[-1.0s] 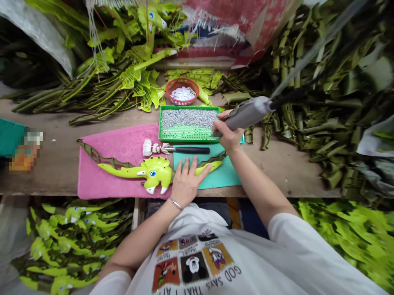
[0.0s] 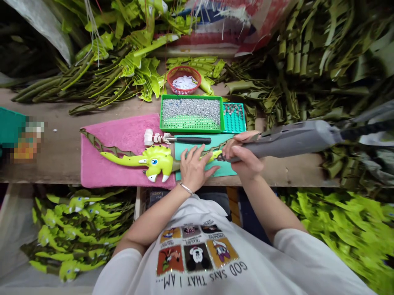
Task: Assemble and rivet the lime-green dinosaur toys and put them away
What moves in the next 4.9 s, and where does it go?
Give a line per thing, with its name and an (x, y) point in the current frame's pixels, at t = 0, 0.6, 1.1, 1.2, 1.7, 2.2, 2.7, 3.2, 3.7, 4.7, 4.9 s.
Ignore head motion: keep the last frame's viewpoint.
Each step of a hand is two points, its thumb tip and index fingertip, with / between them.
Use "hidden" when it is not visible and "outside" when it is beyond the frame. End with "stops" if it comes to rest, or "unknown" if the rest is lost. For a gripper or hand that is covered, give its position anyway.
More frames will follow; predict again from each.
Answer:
lime-green dinosaur toy bow: (159, 161) (159, 161) (160, 160) (160, 161) (160, 161) (160, 161) (152, 161) (149, 187) (126, 199) (130, 195) (131, 195)
grey electric screwdriver: (284, 141) (287, 144) (283, 149) (279, 148) (269, 148) (248, 136) (225, 98) (194, 99) (184, 103) (156, 93) (156, 93)
cloth-wrapped hammer with black handle: (177, 139) (177, 139) (177, 139) (177, 139) (177, 139) (177, 139) (177, 139) (177, 139) (177, 139) (138, 186) (136, 185)
left hand: (216, 165)/(212, 153) (212, 159)/(212, 160) (212, 159)/(212, 161) (213, 159)/(212, 161) (211, 161)/(212, 154) (208, 162)/(212, 154) (173, 172)/(178, 148) (124, 190)/(134, 171) (124, 215)/(110, 199) (129, 213)/(115, 195) (129, 213)/(115, 195)
right hand: (234, 147)/(236, 140) (234, 148)/(239, 141) (228, 152)/(233, 143) (227, 152)/(233, 144) (226, 147)/(233, 141) (212, 149)/(219, 147) (201, 120)/(204, 107) (182, 123)/(185, 116) (176, 126)/(187, 108) (144, 189)/(133, 181) (142, 190)/(128, 181)

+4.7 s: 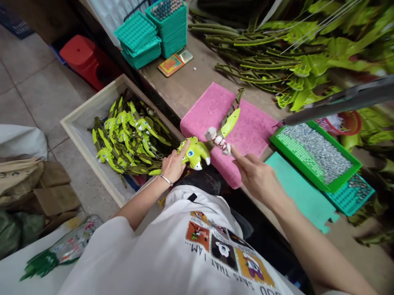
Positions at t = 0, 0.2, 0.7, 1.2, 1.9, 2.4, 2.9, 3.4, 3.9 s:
lime-green dinosaur toy bow: (195, 152) (197, 154) (191, 154) (191, 155) (192, 147) (243, 123) (247, 119) (241, 127) (236, 131)
cloth-wrapped hammer with black handle: (235, 157) (245, 156) (269, 152) (257, 138) (284, 161) stops
small white plastic horn: hidden hidden hidden hidden hidden hidden hidden (248, 147) (241, 151)
left hand: (183, 163)/(187, 142) (183, 163)/(187, 142) (179, 163)/(183, 142) (178, 163)/(183, 143) (187, 158)/(184, 136) (247, 150)/(231, 149) (251, 148)/(235, 145) (251, 161)/(233, 154) (248, 164)/(233, 147)
right hand: (236, 164)/(228, 149) (238, 163)/(230, 146) (259, 160)/(258, 140) (256, 137)/(253, 125) (321, 143)/(314, 142) (327, 110)/(325, 107) (390, 98)/outside (249, 149)/(256, 143) (243, 153)/(265, 150)

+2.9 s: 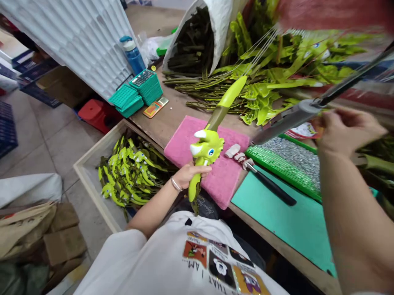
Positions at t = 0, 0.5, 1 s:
lime-green dinosaur toy bow: (208, 146) (200, 154) (195, 158)
left hand: (214, 170)/(207, 167) (211, 183)/(203, 177) (206, 186)/(201, 171)
right hand: (322, 111)/(325, 108) (204, 173)/(206, 167) (197, 177)/(212, 173)

